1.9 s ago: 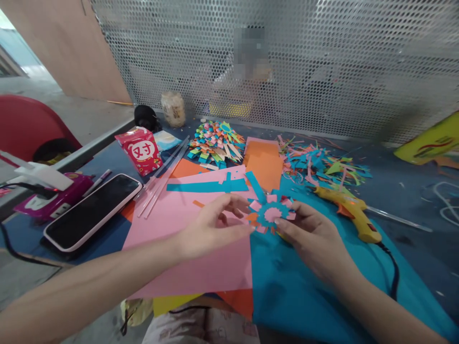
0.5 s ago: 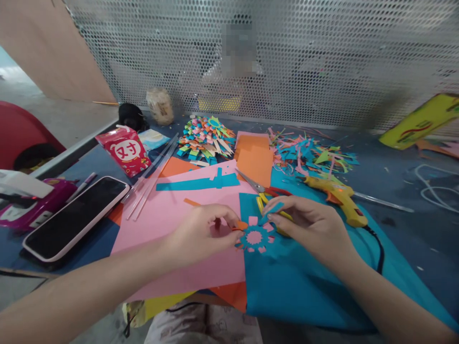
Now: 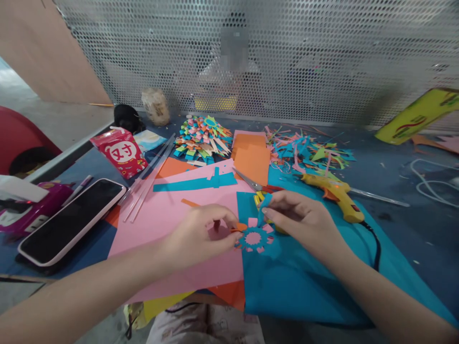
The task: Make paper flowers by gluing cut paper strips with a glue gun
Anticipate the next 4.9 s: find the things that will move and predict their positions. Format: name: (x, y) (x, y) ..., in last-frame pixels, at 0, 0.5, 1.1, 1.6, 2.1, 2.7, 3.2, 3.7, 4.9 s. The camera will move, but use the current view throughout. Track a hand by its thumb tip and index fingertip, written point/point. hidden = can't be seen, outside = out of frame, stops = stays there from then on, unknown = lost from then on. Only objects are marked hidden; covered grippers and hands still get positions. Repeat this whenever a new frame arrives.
blue and pink paper flower: (253, 238) (254, 238) (254, 236) (241, 205) (249, 224) (235, 209) (233, 210) (233, 208) (230, 204)
yellow glue gun: (335, 191) (335, 191) (335, 191) (335, 191) (329, 184) (348, 155) (332, 185) (332, 188) (329, 189)
left hand: (239, 234)/(235, 232) (238, 232)/(237, 231) (239, 230)/(237, 231) (224, 206)/(225, 209) (210, 238)/(234, 258) (198, 224)/(220, 243) (197, 227)/(218, 246) (196, 224)/(218, 242) (216, 219)/(215, 228)
right hand: (261, 210)/(268, 212) (264, 208)/(270, 211) (261, 214)/(269, 217) (309, 171)/(318, 170) (313, 189)/(327, 196) (323, 179)/(352, 161) (309, 196)/(338, 214) (313, 196)/(333, 206) (311, 196)/(319, 196)

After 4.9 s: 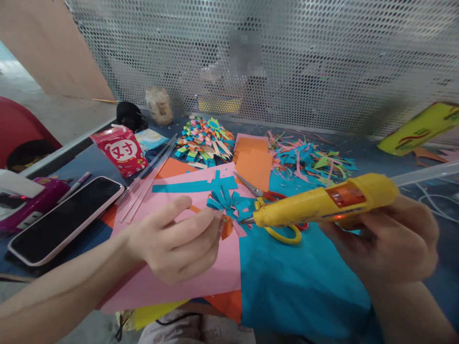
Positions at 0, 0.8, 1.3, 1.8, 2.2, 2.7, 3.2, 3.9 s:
blue and pink paper flower: (231, 210) (220, 187) (221, 186) (234, 206) (235, 208) (236, 215) (237, 215) (246, 212)
yellow glue gun: (336, 202) (348, 197) (328, 189) (334, 200) stops
left hand: (215, 225)/(214, 234) (206, 202)/(207, 210) (208, 196)/(209, 202) (219, 206)/(215, 213) (222, 217)/(219, 224) (229, 234)/(222, 237) (227, 229)/(221, 236) (232, 210)/(221, 212)
right hand: (315, 206)/(323, 207) (328, 199)/(352, 218) (319, 184)/(353, 203) (265, 242)/(260, 241) (261, 222)/(257, 211) (263, 231)/(255, 228) (264, 232)/(255, 229) (259, 218)/(259, 215)

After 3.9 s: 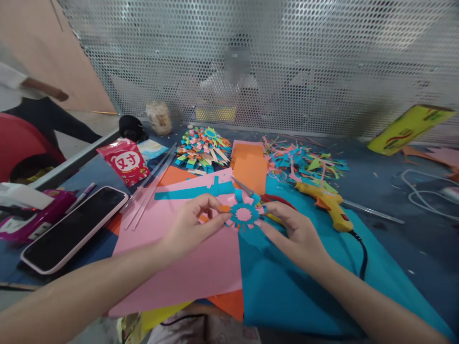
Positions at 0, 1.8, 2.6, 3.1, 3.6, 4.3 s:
blue and pink paper flower: (244, 214) (250, 230) (251, 226) (252, 224) (248, 228) (245, 230)
left hand: (230, 213)/(220, 215) (240, 233)/(232, 212) (229, 228)/(232, 210) (234, 225)/(231, 209) (229, 215)/(230, 202) (233, 213)/(231, 209)
right hand: (256, 219)/(256, 216) (271, 261)/(258, 258) (270, 240)/(259, 247) (271, 238)/(264, 244) (259, 225)/(264, 224) (259, 226)/(260, 227)

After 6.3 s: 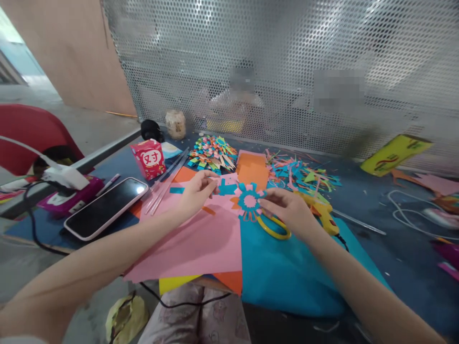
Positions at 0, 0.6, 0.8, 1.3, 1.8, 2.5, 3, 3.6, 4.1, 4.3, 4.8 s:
blue and pink paper flower: (250, 202) (245, 198) (242, 200) (239, 199) (239, 202) (240, 204) (250, 196) (252, 193) (251, 193) (250, 195) (249, 196)
long blue paper strip: (179, 190) (179, 190) (179, 190) (179, 190) (179, 190) (179, 190) (179, 190) (213, 189) (215, 186) stops
left hand: (220, 182)/(217, 179) (239, 194)/(233, 194) (240, 203)/(231, 193) (237, 201)/(223, 187) (239, 209)/(228, 191) (240, 209)/(227, 192) (223, 182)/(216, 176) (214, 194)/(212, 185) (210, 189)/(213, 183) (210, 187)/(212, 184) (213, 188)/(218, 189)
right hand: (254, 201)/(259, 200) (251, 200)/(254, 199) (251, 200)/(251, 201) (251, 205)/(250, 207) (253, 204)/(252, 203) (250, 209)/(250, 206) (261, 198)/(260, 201) (263, 195)/(259, 196) (262, 195)/(259, 198) (261, 196)/(258, 201) (258, 199)/(256, 202)

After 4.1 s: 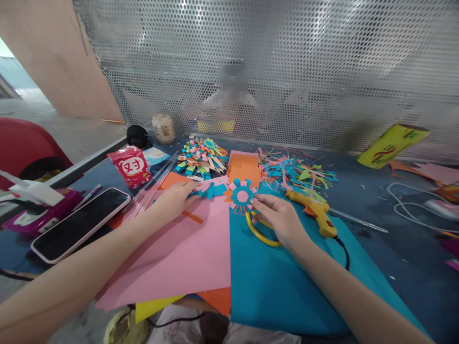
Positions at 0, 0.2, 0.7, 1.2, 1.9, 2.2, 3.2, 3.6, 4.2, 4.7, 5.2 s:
blue and pink paper flower: (242, 196) (240, 198) (238, 200) (243, 194) (243, 205) (240, 213) (215, 236) (212, 232) stops
red and yellow scissors: (257, 223) (257, 223) (257, 223) (257, 223) (257, 223) (257, 223) (257, 223) (254, 208) (264, 200) (285, 193) (301, 184)
notched orange paper sheet: (244, 169) (244, 169) (244, 169) (244, 169) (249, 174) (251, 179) (199, 174) (203, 171) (196, 161) (229, 181) (238, 197)
left hand: (199, 195)/(202, 188) (198, 192)/(201, 189) (200, 194)/(207, 193) (203, 202)/(205, 195) (229, 176)/(227, 179) (239, 171)/(234, 172) (195, 179)/(191, 175) (198, 179)/(198, 173) (191, 175)/(190, 166) (219, 196)/(217, 193) (223, 232)/(230, 209)
right hand: (250, 199)/(249, 201) (248, 201)/(248, 205) (245, 204)/(246, 207) (250, 199)/(251, 200) (248, 204)/(246, 207) (243, 212)/(241, 212) (232, 251)/(226, 230) (259, 217)/(263, 211) (269, 212)/(272, 201) (254, 204)/(267, 195) (268, 193)/(276, 183)

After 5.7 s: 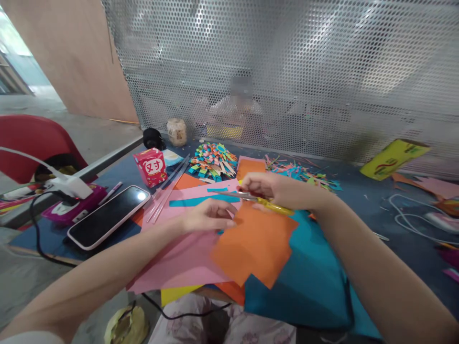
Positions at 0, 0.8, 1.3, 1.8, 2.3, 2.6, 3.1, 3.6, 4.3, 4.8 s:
red and yellow scissors: (263, 202) (288, 211) (285, 217) (284, 215) (284, 214) (284, 214) (283, 214) (282, 213) (278, 212) (276, 215)
notched orange paper sheet: (255, 244) (228, 189) (225, 195) (226, 192) (227, 194) (225, 190) (224, 190) (225, 191) (236, 197) (239, 198)
left hand: (239, 225)/(240, 221) (220, 182)/(218, 183) (222, 190)/(219, 193) (223, 189)/(222, 193) (224, 188)/(225, 188) (222, 183)/(221, 182) (222, 186)/(223, 185) (223, 186)/(222, 186) (231, 196)/(224, 199) (233, 199)/(232, 201)
right hand: (251, 207)/(249, 196) (273, 216)/(279, 206) (271, 223)/(278, 212) (270, 222)/(277, 211) unknown

